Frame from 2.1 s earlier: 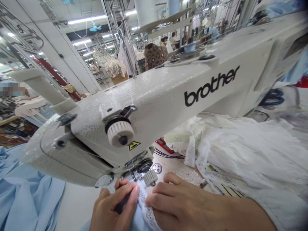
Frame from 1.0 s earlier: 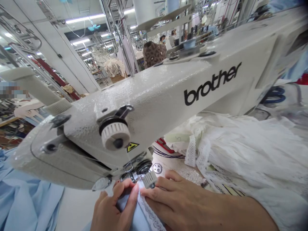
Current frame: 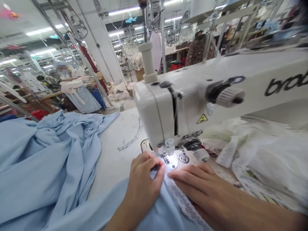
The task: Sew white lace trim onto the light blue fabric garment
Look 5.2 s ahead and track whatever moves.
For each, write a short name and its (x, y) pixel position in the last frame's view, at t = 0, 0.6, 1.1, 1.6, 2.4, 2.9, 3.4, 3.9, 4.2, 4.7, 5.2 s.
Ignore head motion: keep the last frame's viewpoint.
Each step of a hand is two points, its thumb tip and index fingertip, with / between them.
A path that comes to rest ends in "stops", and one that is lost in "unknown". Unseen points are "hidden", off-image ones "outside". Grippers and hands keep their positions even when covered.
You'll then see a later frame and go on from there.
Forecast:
light blue fabric garment: (156, 217) (163, 211) (166, 190) (166, 189) (164, 195) (159, 213) outside (171, 220) (170, 213) (167, 209) (169, 204)
white lace trim: (184, 202) (183, 202) (175, 189) (176, 187) (174, 190) (178, 200) (198, 226) (186, 210) (185, 206) (179, 201) (184, 204)
left hand: (161, 165)/(163, 170) (163, 164)/(164, 169) (163, 164)/(159, 166) (162, 163)/(159, 164) (160, 162)/(158, 168) (158, 167)/(157, 172) (167, 173)/(161, 171) (163, 176)/(170, 172) (160, 177)/(167, 170) (162, 176)/(167, 171) (163, 183)/(156, 196)
right hand: (187, 192)/(172, 188) (188, 194)/(175, 188) (191, 186)/(180, 185) (194, 185)/(184, 188) (182, 192)/(177, 189) (182, 202)/(178, 195) (186, 207)/(183, 201) (184, 198)/(182, 192) (185, 200)/(181, 185) (185, 212)/(176, 187) (188, 199)/(181, 197)

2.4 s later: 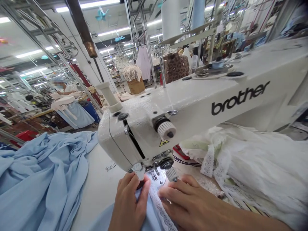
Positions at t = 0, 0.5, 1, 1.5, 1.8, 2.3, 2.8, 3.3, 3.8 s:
light blue fabric garment: (151, 219) outside outside outside outside outside outside (154, 228) (155, 224)
white lace trim: (162, 211) (165, 224) outside outside (173, 230) (166, 225) (169, 228) (159, 215) (159, 211)
left hand: (147, 181)/(147, 187) (144, 186)/(145, 192) (152, 193)/(147, 191) (150, 197)/(157, 190) (147, 198)/(154, 189) (149, 197)/(154, 189) (145, 208)/(140, 223) (148, 196)/(154, 186) (149, 197)/(154, 193)
right hand: (168, 213)/(164, 210) (169, 225)/(166, 217) outside/(169, 225) (169, 222)/(168, 213) (172, 223)/(169, 205) outside/(163, 207) (174, 221)/(168, 219) outside/(166, 213) (176, 223)/(171, 221)

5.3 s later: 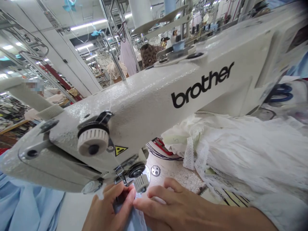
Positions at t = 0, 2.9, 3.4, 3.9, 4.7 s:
light blue fabric garment: (131, 224) (135, 222) (136, 221) (135, 217) (135, 220)
white lace trim: (138, 219) (141, 217) (141, 217) (143, 212) (145, 213)
right hand: (148, 220)/(144, 212) (157, 228)/(151, 219) (157, 227)/(151, 219) (152, 208)/(146, 210) (151, 206)/(146, 205)

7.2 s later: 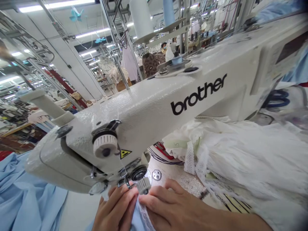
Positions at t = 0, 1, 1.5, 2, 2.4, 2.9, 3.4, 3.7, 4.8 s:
light blue fabric garment: (137, 222) (136, 222) (135, 224) (137, 223) (137, 222) (135, 227) (138, 229) (137, 230) outside
white lace trim: (145, 216) (145, 215) (145, 215) (147, 216) (149, 216) (151, 221) (151, 225) (150, 224) outside
left hand: (131, 203)/(135, 190) (129, 198)/(138, 187) (129, 198)/(136, 188) (131, 199)/(137, 190) (131, 198)/(138, 188) (128, 197)/(134, 186) (132, 198)/(139, 194) (129, 198)/(137, 191) outside/(133, 230)
right hand: (153, 209)/(147, 210) (153, 205)/(148, 207) (155, 205)/(145, 203) (154, 206)/(148, 200) (152, 206)/(147, 198) (153, 219)/(147, 202) (157, 225)/(152, 210) (156, 224)/(150, 208) outside

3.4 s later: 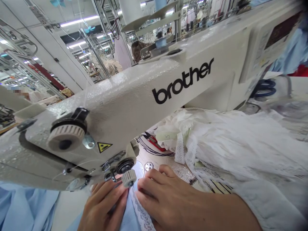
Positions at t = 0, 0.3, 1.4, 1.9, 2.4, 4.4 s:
light blue fabric garment: (129, 219) (128, 220) outside (119, 202) (115, 192) (107, 194)
white lace trim: (142, 214) (141, 214) outside (141, 218) (138, 207) (129, 220)
left hand: (124, 191)/(131, 186) (121, 191)/(128, 184) outside/(124, 220) unknown
right hand: (147, 213)/(143, 200) (146, 212)/(141, 199) outside outside outside outside

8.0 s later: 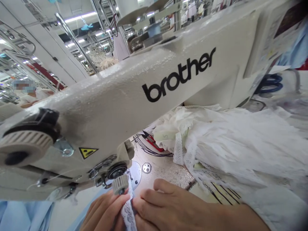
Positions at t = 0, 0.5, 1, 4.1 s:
light blue fabric garment: (94, 202) (92, 204) (92, 208) (88, 209)
white lace trim: (128, 213) (130, 214) (132, 215) (131, 223)
right hand: (148, 220)/(141, 219) (146, 221)/(142, 220) (142, 215)/(145, 223) (140, 220)/(140, 216)

